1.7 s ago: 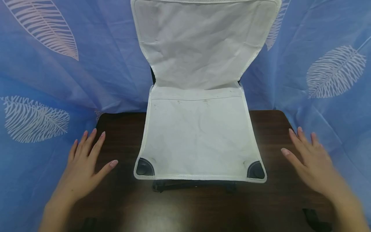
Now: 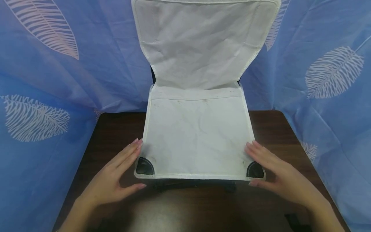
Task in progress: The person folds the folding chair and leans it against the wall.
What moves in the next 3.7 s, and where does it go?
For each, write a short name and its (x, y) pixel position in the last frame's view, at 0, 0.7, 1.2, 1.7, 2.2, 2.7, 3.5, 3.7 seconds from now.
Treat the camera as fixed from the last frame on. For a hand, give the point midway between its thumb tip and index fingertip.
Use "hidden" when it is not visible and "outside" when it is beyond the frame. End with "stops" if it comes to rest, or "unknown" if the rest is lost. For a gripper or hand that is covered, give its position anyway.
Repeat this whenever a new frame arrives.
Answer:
left hand: (146, 167) (155, 176) (154, 174) (154, 173) (154, 174) (156, 170) (159, 163) (161, 160)
right hand: (255, 168) (254, 178) (254, 178) (254, 177) (255, 178) (253, 173) (248, 168) (247, 166)

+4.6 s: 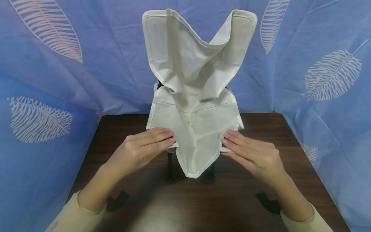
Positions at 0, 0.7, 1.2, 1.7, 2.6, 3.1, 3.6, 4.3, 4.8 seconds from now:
left hand: (174, 143) (193, 137) (197, 137) (197, 138) (197, 140) (196, 141) (180, 135) (164, 141) (177, 163)
right hand: (229, 149) (211, 142) (207, 142) (207, 142) (207, 143) (207, 144) (236, 131) (212, 162) (204, 168)

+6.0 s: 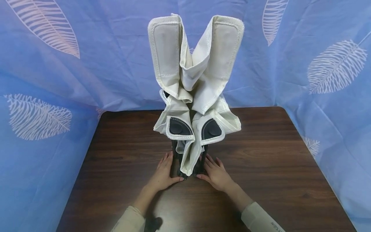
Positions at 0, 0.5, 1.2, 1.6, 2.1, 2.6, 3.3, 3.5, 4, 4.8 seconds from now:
white canvas folding chair: (194, 102) (194, 100) (193, 95) (193, 88) (191, 80) (191, 73) (190, 67) (190, 67) (189, 64) (189, 62)
left hand: (182, 165) (182, 164) (182, 159) (182, 154) (182, 145) (182, 139) (184, 134) (184, 134) (184, 131) unknown
right hand: (203, 166) (203, 166) (202, 162) (201, 156) (200, 148) (200, 142) (200, 136) (200, 136) unknown

